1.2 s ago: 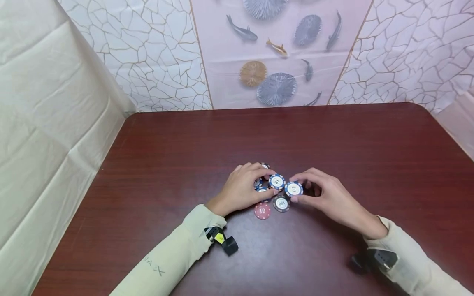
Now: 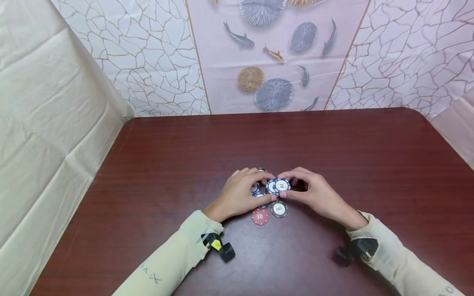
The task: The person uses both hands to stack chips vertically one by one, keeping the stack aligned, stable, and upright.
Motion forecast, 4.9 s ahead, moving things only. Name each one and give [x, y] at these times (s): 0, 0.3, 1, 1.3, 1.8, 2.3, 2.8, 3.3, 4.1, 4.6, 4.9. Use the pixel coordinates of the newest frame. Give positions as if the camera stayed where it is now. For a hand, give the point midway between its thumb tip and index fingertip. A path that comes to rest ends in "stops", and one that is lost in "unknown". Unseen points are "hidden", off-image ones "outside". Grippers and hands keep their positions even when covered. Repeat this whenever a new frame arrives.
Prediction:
black and white poker chip: [279, 209] [279, 209] [279, 209] [279, 209] [279, 209] [279, 209] [279, 209] [279, 209] [281, 207] [283, 203] [284, 200]
right hand: [283, 185] [284, 184] [286, 186] [284, 186] [283, 186] [286, 187] [287, 201] [282, 208] [285, 208] [286, 203] [287, 199]

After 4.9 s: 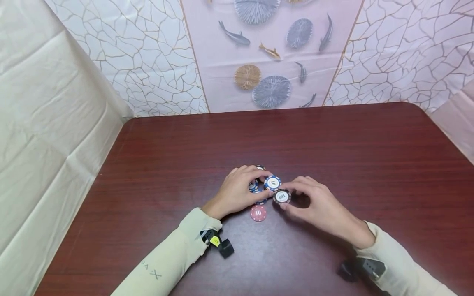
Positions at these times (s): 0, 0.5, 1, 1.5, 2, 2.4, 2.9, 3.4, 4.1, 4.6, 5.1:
black and white poker chip: [282, 197] [282, 187] [276, 181] [278, 181] [273, 183] stops
left hand: [276, 184] [277, 185] [276, 184] [277, 185] [276, 185] [277, 184] [276, 184] [272, 181] [270, 169] [247, 159] [242, 166]
right hand: [285, 196] [286, 187] [279, 180] [281, 181] [279, 182] [278, 182] stops

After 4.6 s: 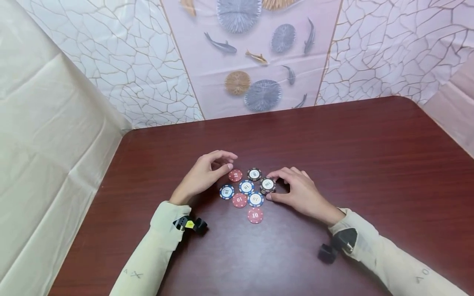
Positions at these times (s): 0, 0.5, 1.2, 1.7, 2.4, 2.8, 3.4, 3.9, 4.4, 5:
red poker chip: [236, 175] [236, 175] [236, 175] [232, 174] [234, 174] [239, 174] [253, 179] [260, 181] [265, 184] [267, 183]
left hand: [239, 162] [236, 169] [238, 174] [237, 173] [239, 176] [244, 175] [257, 180] [264, 182] [270, 183] [271, 182]

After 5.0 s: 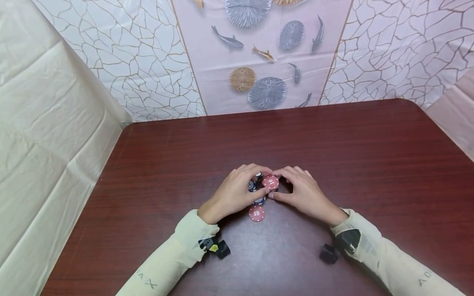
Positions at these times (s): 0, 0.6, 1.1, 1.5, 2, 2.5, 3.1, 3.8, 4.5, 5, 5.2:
blue and white poker chip: [228, 190] [228, 190] [228, 190] [228, 190] [228, 190] [228, 188] [230, 187] [229, 188] [237, 177] [241, 180] [247, 182]
left hand: [275, 181] [255, 173] [237, 179] [234, 188] [233, 189] [235, 190] [236, 189] [235, 189] [243, 180] [249, 181] [253, 183]

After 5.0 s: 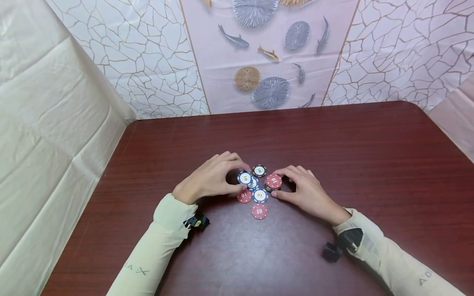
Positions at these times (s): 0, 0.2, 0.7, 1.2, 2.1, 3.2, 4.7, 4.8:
blue and white poker chip: [245, 178] [250, 181] [259, 180] [268, 179] [274, 180] stops
left hand: [252, 180] [256, 182] [265, 181] [274, 180] [279, 179] [264, 169] [259, 172] [260, 173]

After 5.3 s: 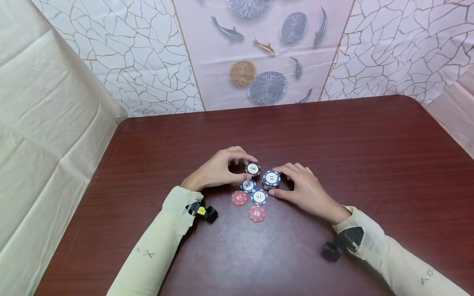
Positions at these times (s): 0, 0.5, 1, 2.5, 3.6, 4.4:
black and white poker chip: [253, 169] [256, 169] [262, 176] [272, 177] stops
left hand: [259, 170] [262, 170] [268, 177] [275, 177] [272, 172] [252, 180]

